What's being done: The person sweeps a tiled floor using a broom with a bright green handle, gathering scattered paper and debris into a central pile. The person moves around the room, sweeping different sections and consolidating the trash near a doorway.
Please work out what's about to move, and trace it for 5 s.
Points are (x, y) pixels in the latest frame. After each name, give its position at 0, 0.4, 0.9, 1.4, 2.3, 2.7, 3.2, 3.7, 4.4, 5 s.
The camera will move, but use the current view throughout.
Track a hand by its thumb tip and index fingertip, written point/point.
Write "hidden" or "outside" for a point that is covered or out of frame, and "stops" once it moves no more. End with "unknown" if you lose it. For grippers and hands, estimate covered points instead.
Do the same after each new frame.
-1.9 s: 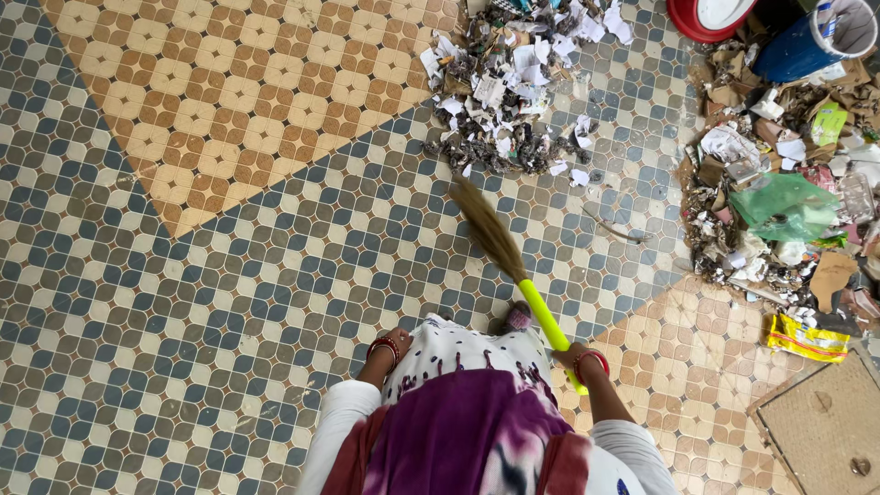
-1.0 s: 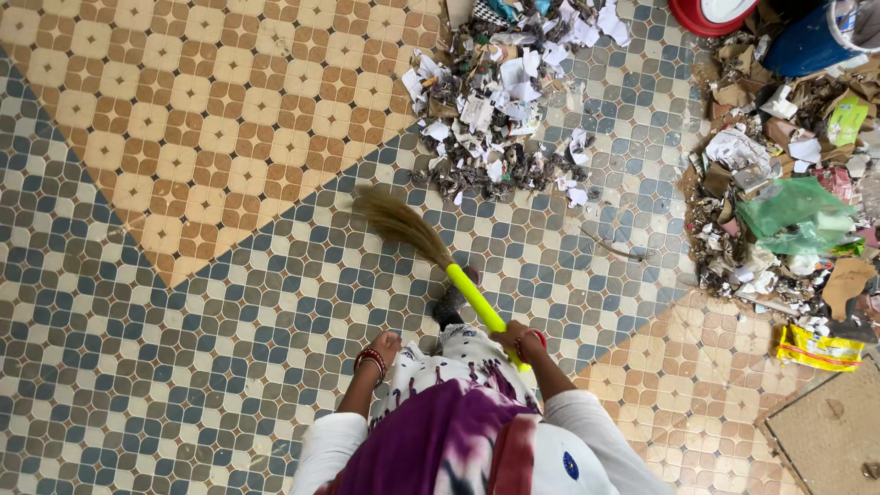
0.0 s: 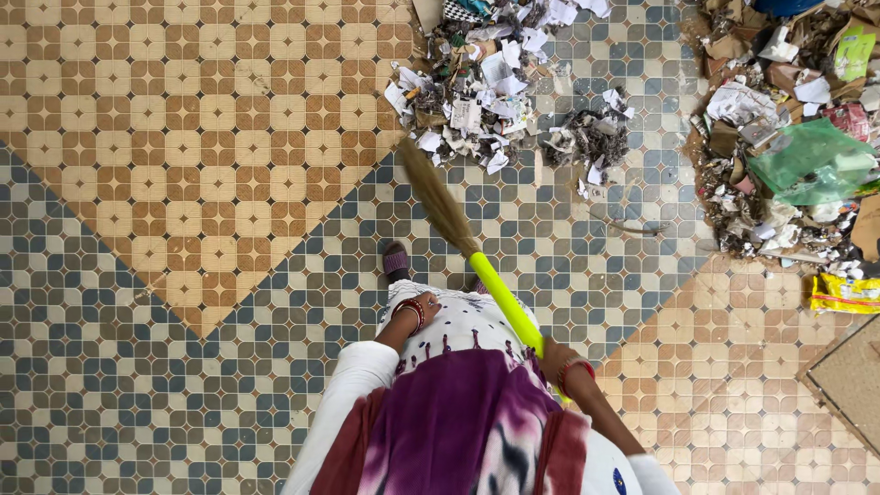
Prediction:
grass broom with bright green handle: (478, 261) (461, 240) (511, 228) (381, 207) (490, 194) (408, 159) (253, 118) (396, 111) (421, 171) (384, 238)
pile of white paper scraps and debris: (495, 83) (495, 83) (471, 59) (461, 46) (437, 35) (423, 37) outside outside (436, 7) (473, 33)
left hand: (444, 305)/(438, 300) (376, 289)/(371, 288) (359, 253)/(354, 258) (343, 254)/(340, 254) (337, 241)/(335, 241) (318, 252)/(316, 254) (286, 231)/(289, 240) (304, 138)/(304, 143) (275, 232)/(275, 237) (301, 237)/(298, 240)
right hand: (537, 353)/(547, 348) (478, 311)/(496, 317) (489, 295)/(490, 309) (406, 287)/(429, 290) (473, 260)/(472, 278) (414, 254)/(426, 267) (307, 165)/(326, 174) (404, 174)/(416, 189) (394, 247)/(399, 264) (396, 313)/(416, 315)

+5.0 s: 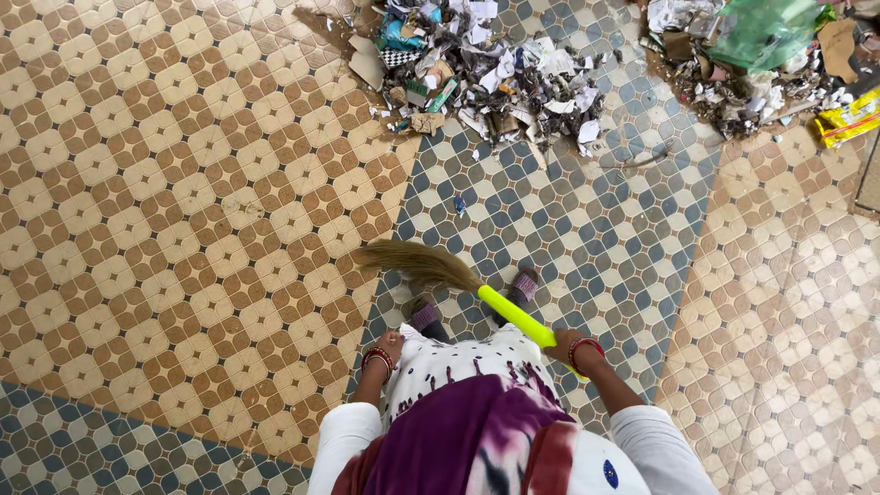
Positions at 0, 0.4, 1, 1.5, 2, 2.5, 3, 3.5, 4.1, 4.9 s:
grass broom with bright green handle: (484, 292) (596, 184) (606, 242) (638, 213) (564, 185) (406, 197) (488, 148) (315, 83) (305, 46) outside
pile of white paper scraps and debris: (478, 76) (516, 59) (540, 53) (540, 53) (492, 43) (450, 44) (422, 36) (459, 46) (459, 46) outside
left hand: (409, 332)/(404, 336) (479, 314)/(473, 315) (526, 284)/(517, 285) (509, 285)/(500, 287) (460, 270)/(454, 273) (376, 267)/(374, 272) (365, 272)/(363, 277) (333, 238)/(339, 246) (277, 138)/(285, 147) outside/(278, 6)
right hand: (541, 353)/(555, 344) (615, 248)/(629, 253) (658, 324)/(671, 319) (671, 272)/(686, 275) (592, 263)/(593, 277) (461, 241)/(470, 244) (506, 195)/(501, 210) (373, 139)/(381, 151) (344, 101)/(358, 114) outside/(240, 15)

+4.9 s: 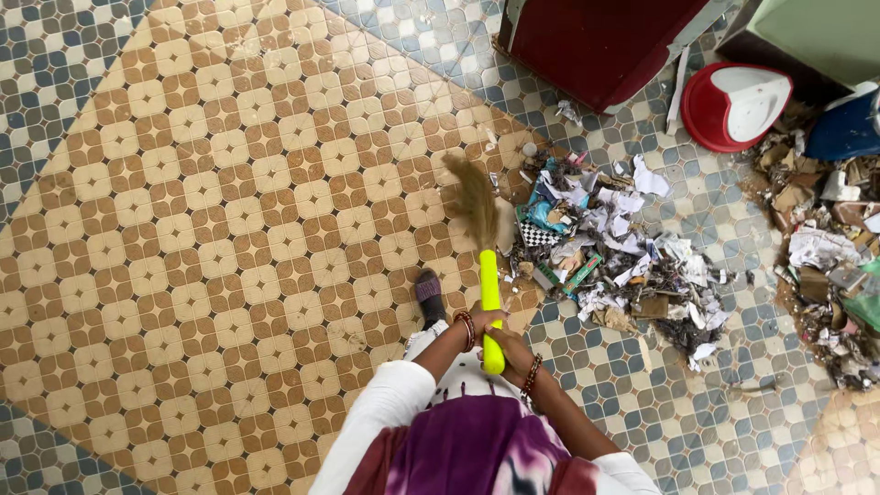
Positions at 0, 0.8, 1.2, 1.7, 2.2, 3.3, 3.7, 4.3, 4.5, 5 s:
grass broom with bright green handle: (488, 261) (473, 218) (404, 163) (432, 170) (477, 130) (520, 96) (441, 97) (550, 152) (573, 159) (478, 132)
pile of white paper scraps and debris: (616, 247) (598, 209) (609, 237) (609, 237) (609, 237) (606, 119) (599, 125) (624, 151) (630, 159) (651, 173)
left hand: (512, 312)/(509, 311) (481, 273)/(482, 270) (436, 227)/(418, 210) (418, 194)/(415, 192) (369, 186)/(366, 189) (343, 83)/(340, 90) (351, 86)/(351, 88) (352, 109)/(350, 112) (371, 118)/(369, 120) (416, 148)/(412, 149)
right hand: (488, 328)/(481, 336) (447, 286)/(445, 287) (413, 253)/(414, 252) (471, 229)/(482, 228) (493, 215)/(506, 222) (474, 130)/(469, 150) (406, 160)/(424, 175) (501, 194)/(505, 216) (510, 206)/(516, 228) (482, 202)/(492, 208)

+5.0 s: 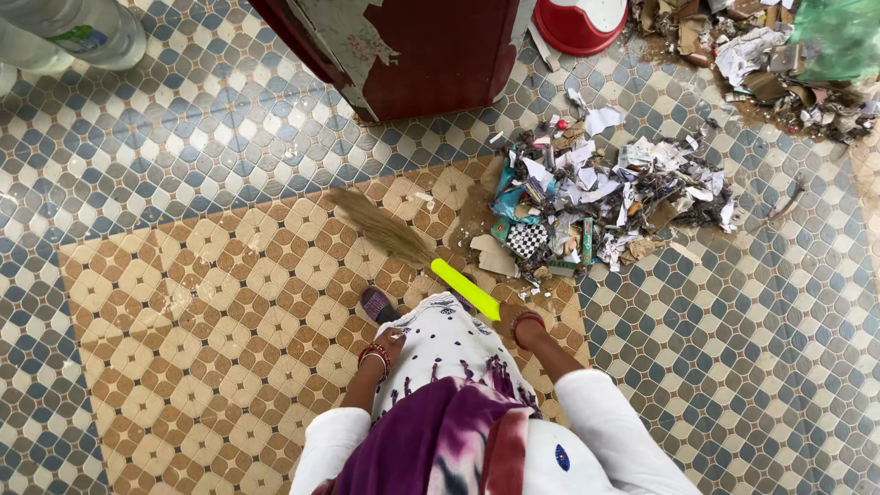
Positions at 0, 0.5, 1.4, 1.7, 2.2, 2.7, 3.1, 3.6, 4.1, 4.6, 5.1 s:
grass broom with bright green handle: (439, 267) (545, 213) (417, 409) (485, 409) (562, 426) (675, 411) (740, 371) (633, 359) (664, 323) (722, 321) (673, 408)
pile of white paper scraps and debris: (605, 193) (604, 200) (604, 199) (604, 199) (604, 199) (680, 276) (688, 268) (690, 237) (685, 215) (702, 232) (709, 255)
left hand: (408, 332)/(403, 328) (415, 347)/(407, 343) (402, 493)/(398, 485) (414, 490)/(409, 485) (529, 457)/(522, 451) (572, 471)/(559, 458) (594, 454)/(581, 443) (593, 409)/(579, 402) (606, 370)/(591, 362) (627, 395)/(612, 389) (647, 465)/(633, 458)
right hand: (495, 324)/(503, 316) (552, 274)/(562, 283) (482, 461)/(493, 439) (536, 482)/(548, 463) outside (721, 494)/(727, 481) (763, 468)/(773, 453) (705, 466)/(710, 439) (725, 402)/(729, 386) (789, 411)/(787, 399) (771, 482)/(766, 459)

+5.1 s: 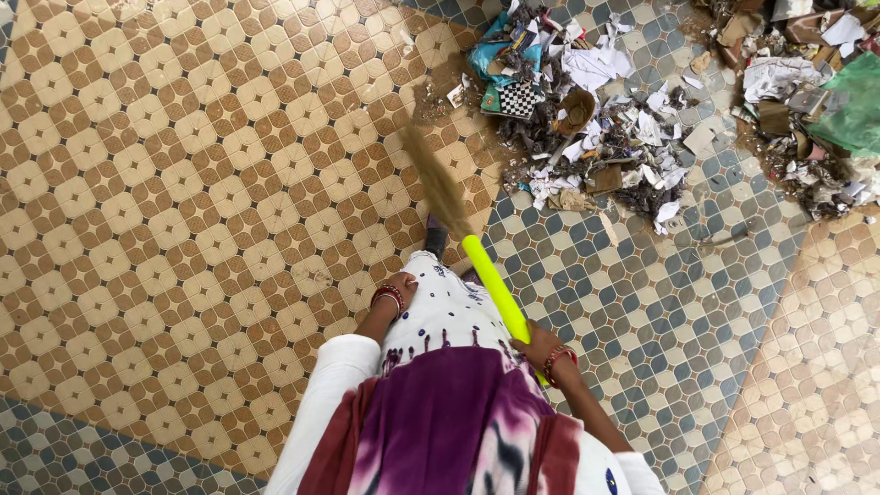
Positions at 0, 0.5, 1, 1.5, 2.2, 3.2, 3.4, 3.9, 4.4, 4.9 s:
grass broom with bright green handle: (473, 247) (518, 251) (609, 229) (492, 189) (447, 145) (452, 164) (444, 184) (467, 196) (451, 126) (487, 41)
pile of white paper scraps and debris: (577, 117) (577, 117) (581, 118) (561, 95) (561, 95) (569, 71) (573, 76) (558, 69) (564, 32) outside
left hand: (420, 284)/(416, 280) (408, 313)/(402, 309) (403, 296)/(399, 290) (372, 243)/(370, 241) (300, 201)/(300, 200) (339, 198)/(339, 195) (335, 200)/(335, 201) (314, 213)/(314, 215) (352, 189)/(349, 191) (388, 117)/(381, 122)
right hand: (512, 343)/(525, 332) (533, 323)/(549, 317) (599, 319)/(598, 327) (479, 299)/(490, 302) (445, 211)/(462, 211) (433, 246)/(434, 254) (429, 236)/(430, 250) (442, 269)/(449, 285) (421, 220)/(437, 231) (479, 99)/(478, 114)

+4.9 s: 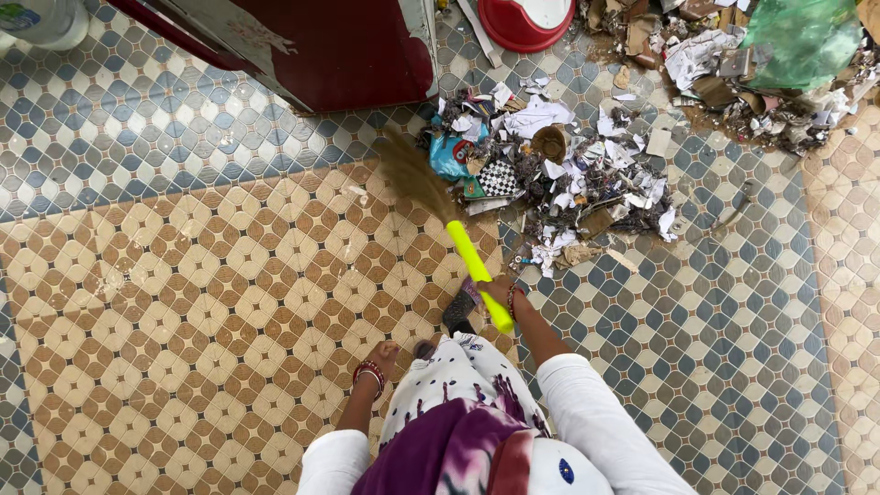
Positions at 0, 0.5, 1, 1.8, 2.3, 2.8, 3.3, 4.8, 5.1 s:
grass broom with bright green handle: (455, 228) (556, 207) (464, 270) (529, 284) (471, 357) (592, 342) (627, 392) (661, 428) (638, 313)
pile of white paper scraps and debris: (557, 165) (586, 142) (573, 165) (562, 208) (585, 211) (635, 214) (600, 167) (600, 167) (668, 164)
left hand: (404, 340)/(397, 340) (420, 325)/(413, 322) (417, 335)/(413, 332) (391, 427)/(387, 422) (426, 407)/(420, 397) (491, 432)/(481, 423) (541, 410)/(529, 400) (549, 339)/(540, 329) (511, 290)/(500, 285)
right hand: (474, 283)/(479, 293) (553, 262)/(549, 274) (497, 345)/(512, 346) (536, 369)/(543, 374) (504, 423)/(519, 415) (611, 432)/(625, 418) (673, 470)/(682, 449) (637, 481)/(633, 494) (611, 362)/(605, 371)

